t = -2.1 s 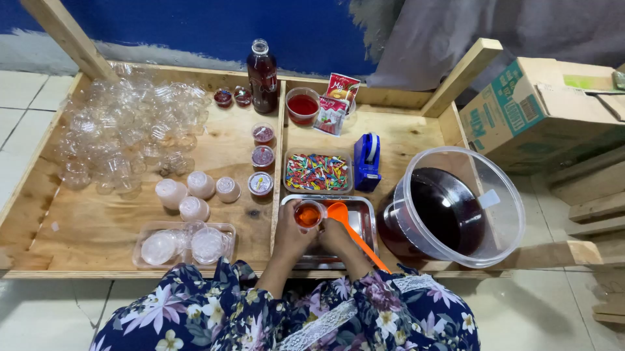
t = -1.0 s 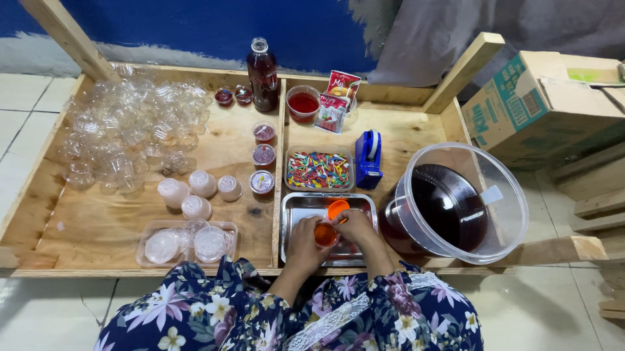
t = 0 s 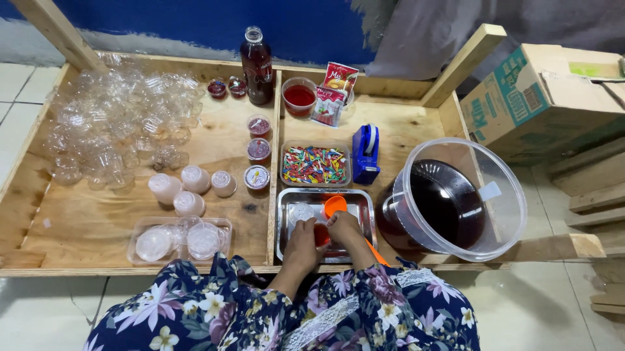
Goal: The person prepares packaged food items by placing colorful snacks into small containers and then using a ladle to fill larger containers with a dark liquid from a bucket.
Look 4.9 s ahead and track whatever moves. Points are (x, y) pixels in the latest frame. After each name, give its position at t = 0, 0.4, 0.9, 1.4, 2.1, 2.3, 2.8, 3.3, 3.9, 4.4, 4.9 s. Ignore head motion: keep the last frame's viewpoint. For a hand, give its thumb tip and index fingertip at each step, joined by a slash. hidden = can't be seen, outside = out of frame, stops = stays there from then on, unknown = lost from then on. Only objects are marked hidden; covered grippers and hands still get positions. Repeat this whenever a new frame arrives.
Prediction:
small clear cup of red liquid: (320, 234) (319, 231) (318, 231) (318, 231) (318, 231) (318, 231) (318, 231) (318, 231) (317, 234) (317, 225) (312, 221)
clear round plastic lid: hidden hidden hidden hidden (194, 220) (195, 216) (299, 213) (318, 228) (318, 231) (318, 221) (312, 216)
left hand: (326, 249)/(316, 220) (322, 245)/(311, 216) (305, 236)/(292, 214) (191, 197)/(187, 193) (183, 217)/(179, 218) (180, 214)/(180, 210) (283, 213)/(285, 204) (305, 230)/(299, 226) (310, 235)/(308, 231) (317, 228)/(304, 218) (313, 222)/(305, 212)
right hand: (329, 227)/(329, 226) (330, 224)/(330, 221) (331, 210)/(329, 204) (250, 212)/(246, 205) (198, 224)/(193, 219) (201, 217)/(201, 208) (314, 211)/(315, 200) (327, 227)/(327, 220) (321, 231)/(323, 224) (327, 223)/(326, 217) (315, 211)/(316, 206)

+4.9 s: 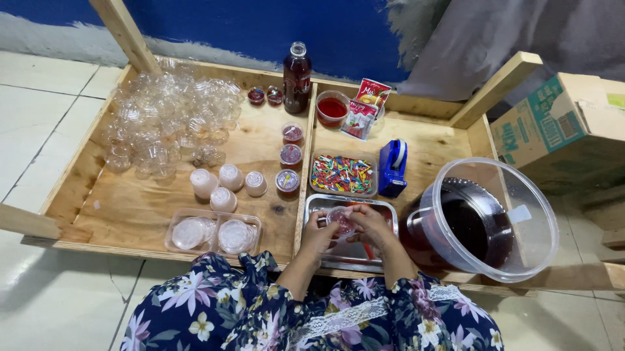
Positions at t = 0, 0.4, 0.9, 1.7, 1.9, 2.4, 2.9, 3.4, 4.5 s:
small clear cup of red liquid: (341, 224) (336, 221) (331, 212) (325, 215) (326, 216) (335, 222) (336, 225) (334, 221) (331, 217)
clear round plastic lid: (341, 220) (335, 218) (331, 209) (325, 212) (327, 213) (334, 218) (334, 221) (333, 218) (331, 214)
left hand: (342, 226)/(334, 216) (334, 223)/(330, 213) (341, 217)/(328, 216) (328, 216)/(321, 212) (329, 217)/(318, 214) (333, 218)/(332, 215) (339, 215)/(328, 214) (331, 213)/(321, 213) (332, 220)/(328, 212)
right hand: (345, 215)/(345, 211) (336, 215)/(337, 209) (336, 208)/(339, 204) (335, 211)/(338, 207) (335, 207)/(337, 203) (331, 209)/(332, 203) (331, 214)/(331, 205) (335, 211)/(335, 206) (341, 213)/(344, 202)

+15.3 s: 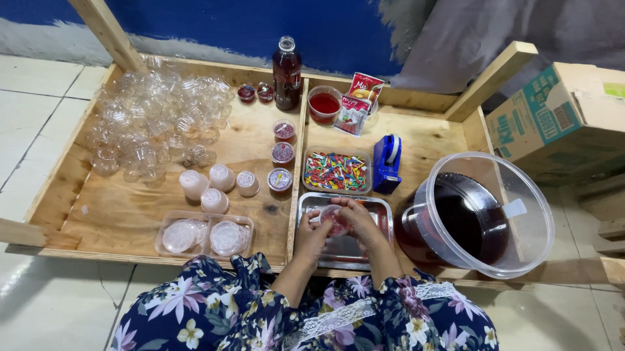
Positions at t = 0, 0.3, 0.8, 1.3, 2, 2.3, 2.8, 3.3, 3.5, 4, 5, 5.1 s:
small clear cup of red liquid: (334, 220) (337, 223) (335, 215) (333, 220) (331, 215) (329, 211) (328, 209) (325, 206) (326, 206) (332, 212) stops
clear round plastic lid: (333, 217) (336, 220) (335, 213) (333, 217) (331, 214) (329, 210) (328, 207) (325, 204) (326, 204) (332, 209) stops
tiny blue plastic spoon: hidden hidden hidden hidden hidden hidden hidden (350, 172) (349, 182) (342, 205) (335, 210) (334, 210)
left hand: (334, 221)/(322, 214) (334, 224)/(321, 214) (337, 219)/(320, 213) (336, 222)/(327, 216) (334, 215)/(327, 208) (327, 213)/(325, 203) (328, 209)/(324, 197) (324, 206)/(321, 195) (324, 205)/(322, 194) (333, 210)/(326, 196) stops
right hand: (336, 214)/(331, 201) (335, 214)/(329, 203) (338, 209)/(335, 202) (336, 211)/(333, 203) (349, 186)/(350, 182) (349, 176)/(345, 173) (345, 178)/(341, 175) (355, 172)/(349, 171) (352, 184)/(349, 183) (347, 206)/(342, 201) (338, 211)/(341, 200) (336, 210)/(341, 201)

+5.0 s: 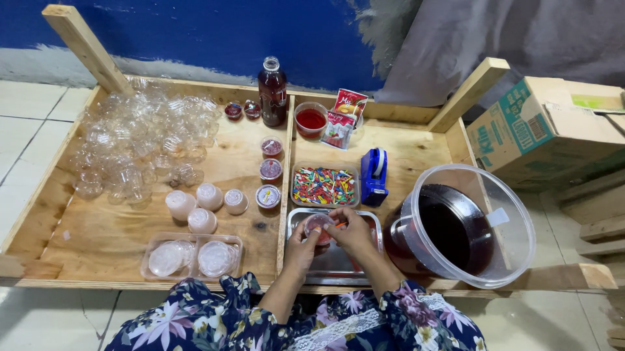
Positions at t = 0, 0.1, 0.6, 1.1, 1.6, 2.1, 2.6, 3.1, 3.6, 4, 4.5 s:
strip of clear tape: hidden hidden hidden hidden hidden hidden (378, 192) (378, 193) (377, 195) (372, 192) (340, 217)
right hand: (326, 228)/(329, 217) (325, 228)/(329, 218) (352, 200)/(352, 198) (380, 183)/(380, 183) (378, 182)/(375, 184) (381, 189)/(376, 193) (379, 195)/(376, 198) (376, 196)/(371, 199) (373, 200)/(369, 203) (366, 196)/(366, 194) (347, 223)/(345, 215)

